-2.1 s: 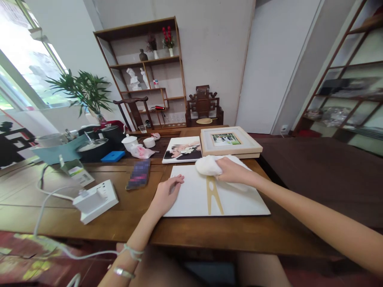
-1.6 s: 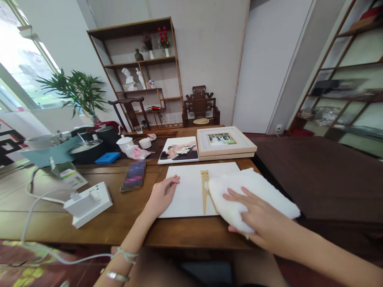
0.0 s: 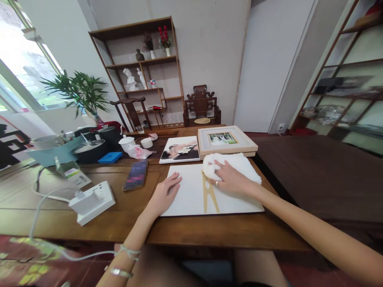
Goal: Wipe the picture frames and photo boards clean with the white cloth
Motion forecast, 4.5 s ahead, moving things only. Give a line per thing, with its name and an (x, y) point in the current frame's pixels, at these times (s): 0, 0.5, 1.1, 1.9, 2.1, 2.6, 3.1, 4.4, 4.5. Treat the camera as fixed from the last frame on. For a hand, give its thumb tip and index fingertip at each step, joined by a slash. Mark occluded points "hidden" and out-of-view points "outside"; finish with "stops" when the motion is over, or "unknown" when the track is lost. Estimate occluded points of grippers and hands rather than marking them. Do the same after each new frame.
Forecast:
white cloth: (229, 169) (227, 199) (212, 174) (205, 167) (206, 182) (207, 172) (194, 197) (232, 168) (242, 169)
left hand: (180, 185)/(183, 179) (180, 185)/(183, 179) (180, 185)/(184, 179) (179, 184)/(183, 178) (178, 183)/(183, 178) (178, 185)/(182, 178) (171, 177)/(177, 170) (179, 184)/(183, 180) (180, 184)/(183, 180)
right hand: (210, 181)/(212, 181) (220, 230)/(218, 227) (197, 193)/(196, 192) (188, 178)/(190, 177) (190, 204)/(188, 198) (197, 193)/(194, 191) (192, 226)/(187, 222) (215, 161)/(223, 166) (225, 166)/(235, 171)

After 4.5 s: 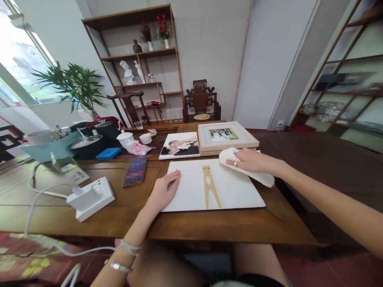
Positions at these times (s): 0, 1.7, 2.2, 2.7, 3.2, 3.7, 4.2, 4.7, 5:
white cloth: (244, 165) (260, 205) (225, 166) (232, 203) (217, 167) (220, 199) (207, 166) (214, 196) (207, 177)
right hand: (227, 162)/(236, 167) (248, 226)/(250, 228) (204, 166)/(210, 171) (219, 238)/(217, 236) (197, 165)/(204, 169) (202, 232)/(202, 226) (188, 178)/(193, 179) (195, 212)/(203, 212) (187, 184)/(190, 186)

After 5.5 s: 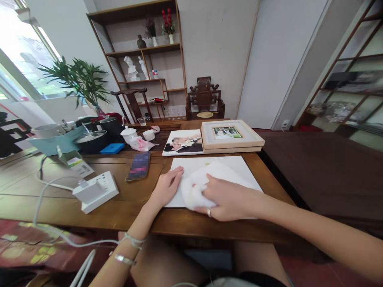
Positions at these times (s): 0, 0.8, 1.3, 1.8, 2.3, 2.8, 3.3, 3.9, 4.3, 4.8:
white cloth: (214, 188) (218, 162) (244, 167) (246, 171) (257, 191) (243, 175) (240, 172) (235, 200) (220, 163) (222, 199)
right hand: (197, 208)/(209, 207) (195, 157)/(200, 159) (230, 172)/(238, 176) (232, 188)/(240, 195) (239, 198)/(246, 200) (227, 185)/(232, 189) (221, 170)/(230, 175) (227, 236)/(224, 233) (202, 162)/(210, 166) (209, 230)/(208, 223)

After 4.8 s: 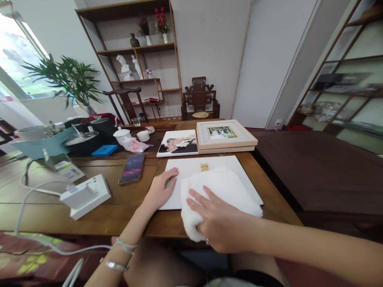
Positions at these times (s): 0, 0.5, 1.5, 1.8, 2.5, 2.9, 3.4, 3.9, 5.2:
white cloth: (217, 199) (207, 165) (196, 174) (204, 190) (192, 164) (240, 165) (237, 168) (240, 176) (241, 183)
left hand: (177, 178)/(180, 173) (177, 178)/(181, 174) (170, 172)/(174, 161) (174, 174)/(181, 172) (177, 179)/(182, 176) stops
right hand: (203, 231)/(202, 225) (189, 175)/(191, 174) (182, 197)/(181, 195) (199, 219)/(201, 217) (177, 162)/(179, 162) (224, 162)/(229, 164) (223, 181)/(228, 184) (223, 177)/(229, 178) (234, 198)/(226, 199)

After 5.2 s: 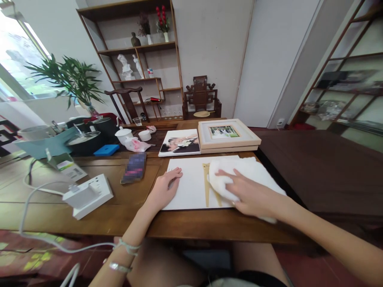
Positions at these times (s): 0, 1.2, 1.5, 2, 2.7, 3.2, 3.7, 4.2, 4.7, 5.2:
white cloth: (244, 183) (223, 183) (213, 163) (215, 194) (211, 199) (202, 171) (217, 184) (186, 162) (238, 165) (241, 167)
left hand: (179, 179)/(184, 177) (180, 179)/(184, 177) (180, 179)/(184, 177) (178, 179)/(184, 177) (176, 178)/(182, 171) (174, 173)/(178, 163) (179, 176)/(184, 174) (178, 180)/(185, 175) stops
right hand: (238, 198)/(230, 200) (217, 199)/(213, 201) (197, 171)/(198, 172) (212, 219)/(205, 221) (207, 226)/(199, 227) (187, 184)/(185, 186) (200, 196)/(207, 196) (166, 160)/(173, 161) (219, 161)/(224, 166) (227, 181)/(230, 185)

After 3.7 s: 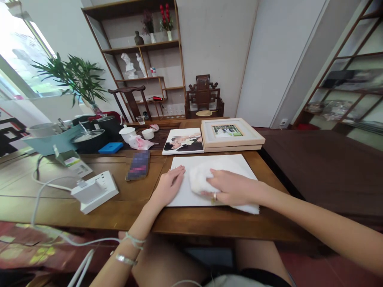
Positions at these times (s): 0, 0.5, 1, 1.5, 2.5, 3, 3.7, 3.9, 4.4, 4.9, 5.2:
white cloth: (221, 182) (191, 160) (242, 164) (245, 166) (257, 189) (241, 164) (251, 187) (232, 167) (242, 198) (223, 163) (230, 178)
right hand: (204, 193)/(211, 193) (171, 158)/(177, 159) (223, 160)/(228, 164) (232, 179)/(234, 183) (251, 208)/(255, 213) (228, 173)/(224, 172) (244, 196)/(242, 198) (222, 175)/(217, 173) (259, 223)/(241, 227) (220, 172)/(215, 170) (235, 200)/(225, 199)

